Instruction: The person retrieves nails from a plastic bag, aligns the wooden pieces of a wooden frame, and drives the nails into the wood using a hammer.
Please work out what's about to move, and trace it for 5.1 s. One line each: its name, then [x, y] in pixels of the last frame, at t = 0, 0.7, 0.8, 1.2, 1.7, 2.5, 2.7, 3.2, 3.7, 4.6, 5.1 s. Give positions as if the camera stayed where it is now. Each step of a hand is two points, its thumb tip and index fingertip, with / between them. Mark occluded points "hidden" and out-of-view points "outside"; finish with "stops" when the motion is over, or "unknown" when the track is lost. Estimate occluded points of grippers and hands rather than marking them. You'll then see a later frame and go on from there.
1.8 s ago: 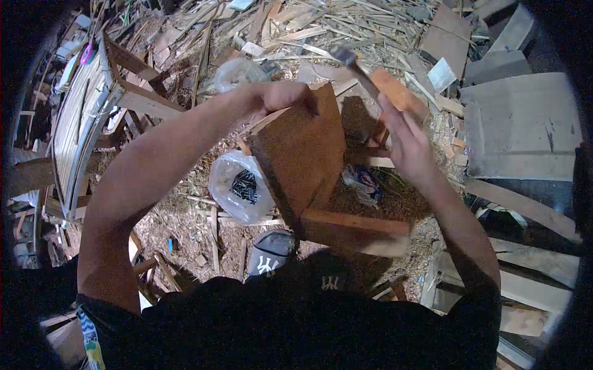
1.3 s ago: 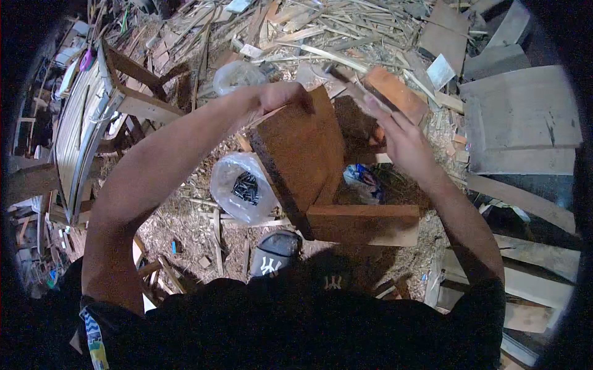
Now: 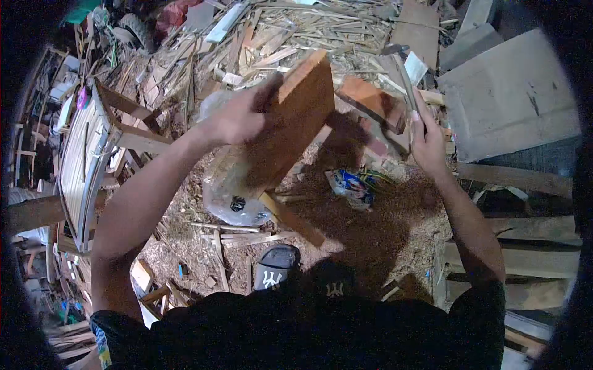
wooden frame with panel and legs: [278, 129] [283, 107] [284, 107] [285, 105] [286, 104] [282, 106] [280, 105] [275, 120] [274, 127] [284, 138] [273, 117]
hammer with wooden handle: [408, 91] [409, 102] [409, 100] [393, 99] [387, 101] [403, 94] [388, 102] [420, 150] [426, 161] stops
loose reddish wooden leg: [358, 147] [358, 147] [358, 147] [358, 147] [358, 147] [358, 147] [358, 147] [358, 147] [358, 147] [422, 120] [389, 100]
left hand: [271, 119]/[279, 81] [265, 120]/[277, 64] [265, 120]/[277, 64] [268, 117]/[280, 62] [269, 114]/[281, 61] [269, 114]/[278, 63] [269, 112]/[274, 63] [271, 108]/[261, 71] [266, 122]/[256, 85] [282, 131]/[283, 98] [267, 114]/[272, 71]
right hand: [416, 112]/[414, 86] [411, 127]/[404, 100] [406, 127]/[400, 102] [402, 127]/[394, 100] [395, 130]/[391, 99] [402, 125]/[405, 86] [397, 132]/[389, 98] [424, 162]/[427, 153] [373, 163]/[355, 143] [422, 122]/[426, 110] [420, 101]/[407, 87]

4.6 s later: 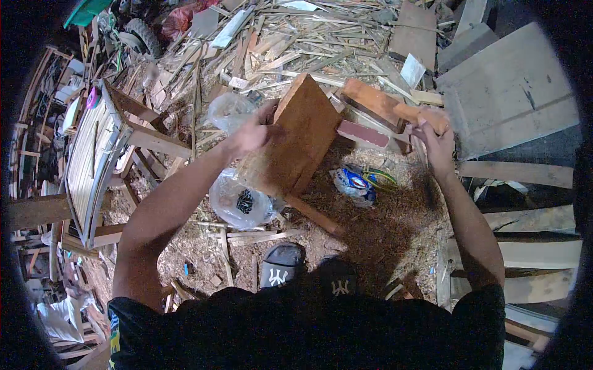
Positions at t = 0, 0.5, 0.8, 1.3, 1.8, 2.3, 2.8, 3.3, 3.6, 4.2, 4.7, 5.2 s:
wooden frame with panel and legs: [290, 137] [279, 116] [276, 97] [294, 65] [299, 83] [299, 80] [299, 96] [298, 95] [299, 94] [295, 101] [288, 100] [286, 99]
loose reddish wooden leg: [420, 117] [383, 98] [377, 129] [374, 127] [363, 123] [366, 129] [353, 128] [354, 128] [355, 129] [352, 133] [352, 131] [351, 127]
left hand: [288, 130]/[288, 99] [274, 114]/[278, 74] [266, 116]/[277, 63] [277, 95]/[304, 47] [288, 111]/[319, 79] [287, 116]/[324, 80] [288, 127]/[324, 96] [289, 128]/[327, 93] [289, 130]/[326, 95] [289, 138]/[326, 104] [290, 135]/[324, 103] [293, 132]/[324, 101]
right hand: [421, 119]/[423, 108] [416, 98]/[404, 85] [396, 129]/[390, 122] [362, 140]/[362, 125] [351, 133]/[354, 130] [349, 134]/[347, 117] [345, 137]/[349, 130] [346, 140]/[346, 130] [347, 140]/[348, 128] [344, 140]/[344, 130] [346, 136]/[345, 122] [347, 135]/[347, 117]

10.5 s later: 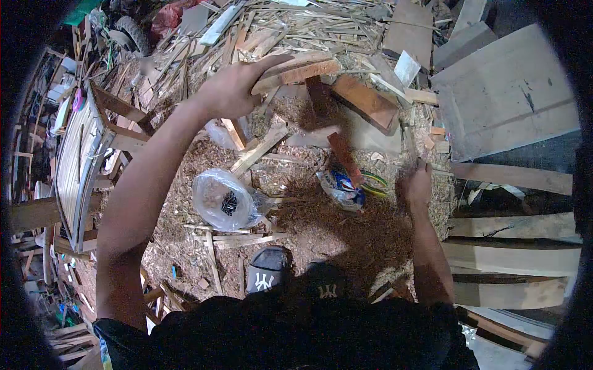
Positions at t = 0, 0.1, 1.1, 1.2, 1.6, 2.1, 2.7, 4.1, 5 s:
wooden frame with panel and legs: [278, 79] [276, 74] [270, 68] [270, 68] [270, 68] [269, 68] [276, 80] [268, 112] [264, 114]
hammer with wooden handle: [422, 155] [415, 147] [371, 95] [390, 122] [407, 103] [384, 98] [358, 113] hidden [362, 119]
left hand: [262, 91]/[287, 55] [263, 84]/[283, 50] [264, 77]/[277, 45] [264, 79]/[275, 47] [262, 77]/[275, 47] [260, 78]/[273, 49] [269, 99]/[285, 64] [283, 150]/[298, 117] [278, 149]/[298, 120]
right hand: [407, 166]/[420, 159] [406, 162]/[415, 157] [374, 128]/[385, 106] [372, 131]/[381, 106] [379, 131]/[396, 106] [384, 123]/[394, 99] [369, 135]/[376, 123] [335, 144]/[339, 120] [340, 152]/[345, 147]

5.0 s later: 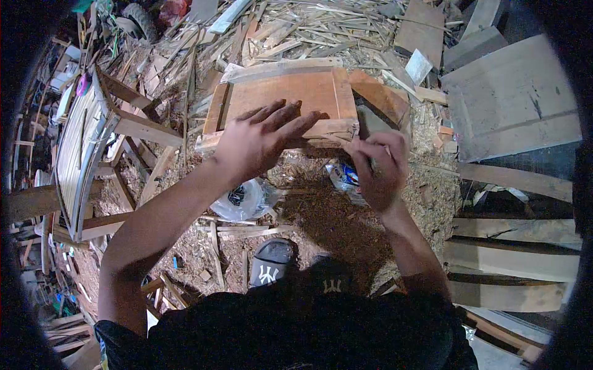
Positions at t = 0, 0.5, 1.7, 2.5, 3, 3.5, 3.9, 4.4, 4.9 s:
wooden frame with panel and legs: [281, 102] [281, 99] [283, 101] [282, 100] [282, 98] [282, 94] [281, 72] [286, 80] [283, 81]
loose reddish wooden leg: [352, 159] [352, 159] [352, 159] [352, 159] [352, 159] [348, 149] [353, 133] [344, 129] [347, 131]
small broken wood strip: [339, 142] [358, 139] [343, 150] [343, 153] [336, 155] [330, 156] stops
left hand: [293, 139]/[317, 110] [294, 140]/[312, 107] [297, 142]/[315, 108] [296, 141]/[315, 108] [294, 136]/[316, 106] [291, 129]/[309, 98] [286, 109]/[309, 77] [286, 111]/[312, 84] [280, 116]/[304, 88]
right hand: [356, 145]/[363, 139] [367, 153]/[375, 149] [356, 142]/[353, 147] [357, 146]/[359, 137] [370, 130]/[365, 123] [351, 163]/[363, 154] [350, 141]/[360, 122] [342, 133]/[340, 120] [344, 138]/[342, 118]

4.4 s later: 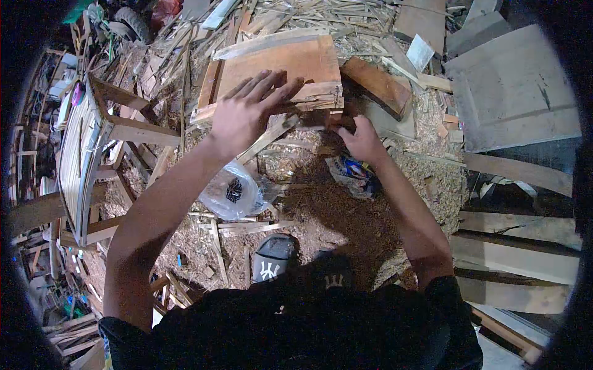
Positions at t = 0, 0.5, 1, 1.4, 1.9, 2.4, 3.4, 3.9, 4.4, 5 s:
wooden frame with panel and legs: [273, 74] [271, 74] [277, 77] [281, 74] [283, 79] stops
left hand: [276, 106]/[300, 75] [270, 111]/[293, 80] [285, 115]/[307, 85] [280, 107]/[306, 80] [277, 109]/[312, 87] [284, 110]/[313, 84] [281, 110]/[310, 84] [284, 110]/[313, 82] [287, 114]/[310, 86] [288, 115]/[310, 87]
right hand: [339, 124]/[337, 111] [342, 130]/[339, 109] [340, 126]/[342, 102] [343, 121]/[346, 104] [342, 124]/[349, 111] [346, 123]/[350, 106] [343, 124]/[352, 114] [338, 120]/[347, 110] [339, 122]/[349, 117] [339, 122]/[344, 113]

